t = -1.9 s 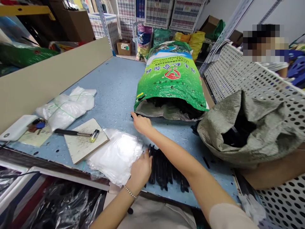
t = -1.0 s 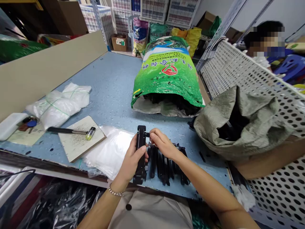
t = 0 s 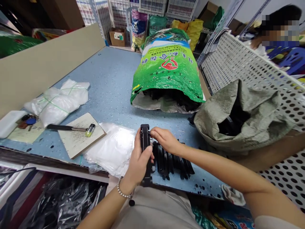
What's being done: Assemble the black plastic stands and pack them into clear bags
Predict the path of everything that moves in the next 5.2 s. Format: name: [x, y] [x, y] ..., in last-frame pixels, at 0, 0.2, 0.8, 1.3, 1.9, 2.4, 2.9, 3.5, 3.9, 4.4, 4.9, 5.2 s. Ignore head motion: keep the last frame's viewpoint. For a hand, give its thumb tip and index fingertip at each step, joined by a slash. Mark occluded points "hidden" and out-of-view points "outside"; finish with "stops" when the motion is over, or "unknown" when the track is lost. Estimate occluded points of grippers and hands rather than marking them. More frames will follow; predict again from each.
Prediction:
black plastic stand: [146, 153] [144, 152] [136, 146] [140, 153] [145, 149] [133, 143] [122, 136] [121, 138] [119, 158] [92, 173] hidden hidden
black plastic stand: [155, 158] [155, 158] [155, 158] [155, 158] [155, 158] [155, 158] [155, 158] [155, 158] [155, 158] [155, 158] [153, 139] [153, 133]
clear plastic bag: hidden hidden hidden hidden hidden [114, 151] [108, 152] [111, 151] [111, 152] [96, 173] [93, 208] hidden
left hand: [150, 145]/[140, 131] [150, 144]/[141, 130] [140, 137]/[137, 127] [144, 146]/[138, 136] [144, 147]/[138, 134] [114, 148]/[112, 151] [104, 149]/[98, 152] [101, 149]/[103, 150] [101, 152]/[107, 138] [91, 191]/[100, 180] [92, 218]/[89, 222] [121, 157]/[119, 158]
right hand: [151, 133]/[152, 140] [151, 132]/[151, 140] [147, 144]/[149, 150] [152, 166]/[154, 162] [147, 167]/[146, 158] [137, 156]/[132, 151] [125, 145]/[122, 144] [126, 146]/[123, 145] [130, 157]/[119, 167] [120, 179]/[116, 171] [156, 143]/[159, 140] [158, 137]/[159, 134]

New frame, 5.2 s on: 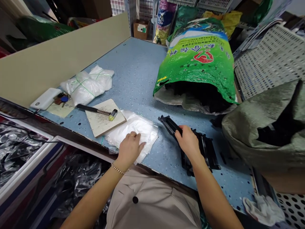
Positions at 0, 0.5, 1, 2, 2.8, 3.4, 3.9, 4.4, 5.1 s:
black plastic stand: [173, 128] [158, 129] [144, 144] hidden hidden hidden hidden hidden hidden
black plastic stand: [186, 163] [186, 163] [186, 163] [181, 160] [151, 134] [142, 149] [104, 195] hidden hidden
black plastic stand: [198, 147] [198, 147] [198, 147] [198, 147] [198, 147] [198, 147] [198, 147] [191, 144] [162, 135]
clear plastic bag: [137, 134] [134, 136] [134, 138] [106, 188] hidden hidden hidden hidden hidden
clear plastic bag: hidden hidden hidden [134, 135] [133, 136] [134, 138] [105, 185] [107, 182] hidden
left hand: [140, 145]/[138, 146] [134, 130]/[133, 133] [124, 132]/[130, 126] [112, 191]/[107, 197] [136, 136]/[133, 137] [125, 138]/[131, 125] [110, 195]/[118, 189] [114, 181]/[109, 187] [137, 134]/[133, 136]
right hand: [177, 132]/[178, 130] [159, 133]/[153, 134] [148, 146]/[144, 154] [189, 147]/[175, 146] [148, 145]/[143, 144] [149, 159]/[145, 162] [156, 164]/[150, 154] [195, 153]/[197, 148] [162, 146]/[158, 145]

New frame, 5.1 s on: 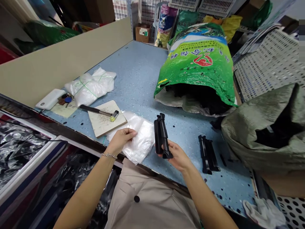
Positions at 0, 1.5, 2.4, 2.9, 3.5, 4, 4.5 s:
black plastic stand: [162, 135] [138, 126] [140, 133] [123, 189] hidden hidden hidden
black plastic stand: [208, 154] [208, 154] [208, 154] [208, 154] [200, 148] [166, 132] [150, 126]
clear plastic bag: [137, 137] [135, 140] [141, 133] [116, 178] hidden hidden hidden
left hand: [138, 134]/[134, 136] [126, 131]/[122, 135] [136, 162]/[151, 152] [116, 178]/[122, 168] [128, 175]/[125, 179] [142, 131]/[138, 134] [130, 133]/[128, 135]
right hand: [162, 146]/[158, 145] [142, 135]/[141, 135] [146, 147]/[149, 137] [164, 159]/[159, 154] [199, 156]/[196, 154] [164, 140]/[161, 140] [150, 133]/[149, 135]

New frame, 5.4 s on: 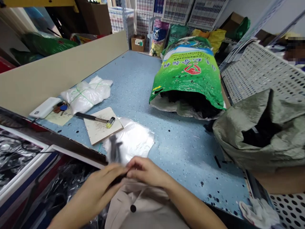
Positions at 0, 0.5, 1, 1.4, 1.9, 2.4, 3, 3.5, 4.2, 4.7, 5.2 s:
black plastic stand: hidden hidden [169, 106] [166, 129] [172, 155] [166, 150] [170, 160] [190, 165] stops
black plastic stand: hidden hidden hidden [174, 116] [174, 116] [174, 116] [173, 114] [171, 139] [165, 152] [174, 160] [174, 160]
black plastic stand: hidden hidden hidden hidden hidden hidden hidden hidden hidden [160, 117] [162, 139]
right hand: [132, 169]/[130, 167] [169, 96]/[175, 89] [168, 116]/[167, 111] [168, 143]/[166, 144] [173, 145]/[172, 134] [174, 145]/[170, 149] [174, 124]/[173, 122] [178, 133]/[175, 131] [161, 124]/[161, 129] [161, 123]/[159, 123] [169, 127]/[166, 130]

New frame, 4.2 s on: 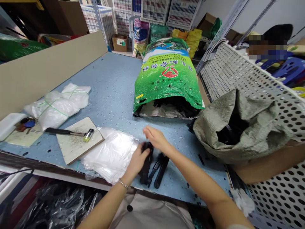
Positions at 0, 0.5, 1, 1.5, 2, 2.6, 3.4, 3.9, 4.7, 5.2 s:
black plastic stand: [146, 163] [156, 173] stops
black plastic stand: hidden [140, 124] [140, 150] [139, 150] [143, 165] [149, 165] [159, 166] stops
black plastic stand: hidden hidden hidden hidden [177, 117] [145, 153] [260, 107] hidden hidden hidden
left hand: [148, 148]/[147, 142] [139, 136]/[136, 130] [146, 143]/[146, 143] [140, 141]/[141, 145] [148, 147]/[148, 140] [150, 141]/[150, 137] [155, 142]/[151, 131] [166, 101]/[163, 102] [147, 139]/[148, 141] [144, 133]/[146, 146]
right hand: [142, 132]/[143, 136] [143, 129]/[142, 130] [149, 135]/[148, 138] [146, 154]/[149, 154] [178, 121]/[178, 115] [154, 145]/[154, 135] [258, 111]/[247, 107] [242, 123]/[237, 116] [153, 136]/[152, 130] [145, 160]/[149, 161]

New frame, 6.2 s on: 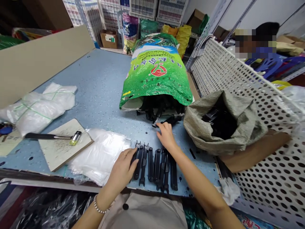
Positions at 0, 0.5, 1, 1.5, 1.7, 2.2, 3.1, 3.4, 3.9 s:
black plastic stand: [141, 162] [140, 176] stops
black plastic stand: [168, 122] [138, 146] [136, 147] [137, 158] [133, 160] [133, 162] [138, 155] [121, 158] [116, 150]
left hand: [137, 160]/[138, 150] [138, 133]/[145, 140] [135, 135]/[141, 143] [137, 146]/[143, 152] [131, 150]/[138, 153] [135, 148]/[142, 160] [116, 155]/[111, 158] [110, 152]/[106, 155] [102, 150]/[99, 148]
right hand: [161, 130]/[157, 124] [151, 155]/[147, 147] [140, 159]/[143, 156] [140, 189]/[146, 181] [140, 197]/[145, 183] [157, 160]/[156, 143] [143, 168]/[140, 167] [126, 171]/[124, 171] [118, 164]/[119, 163]

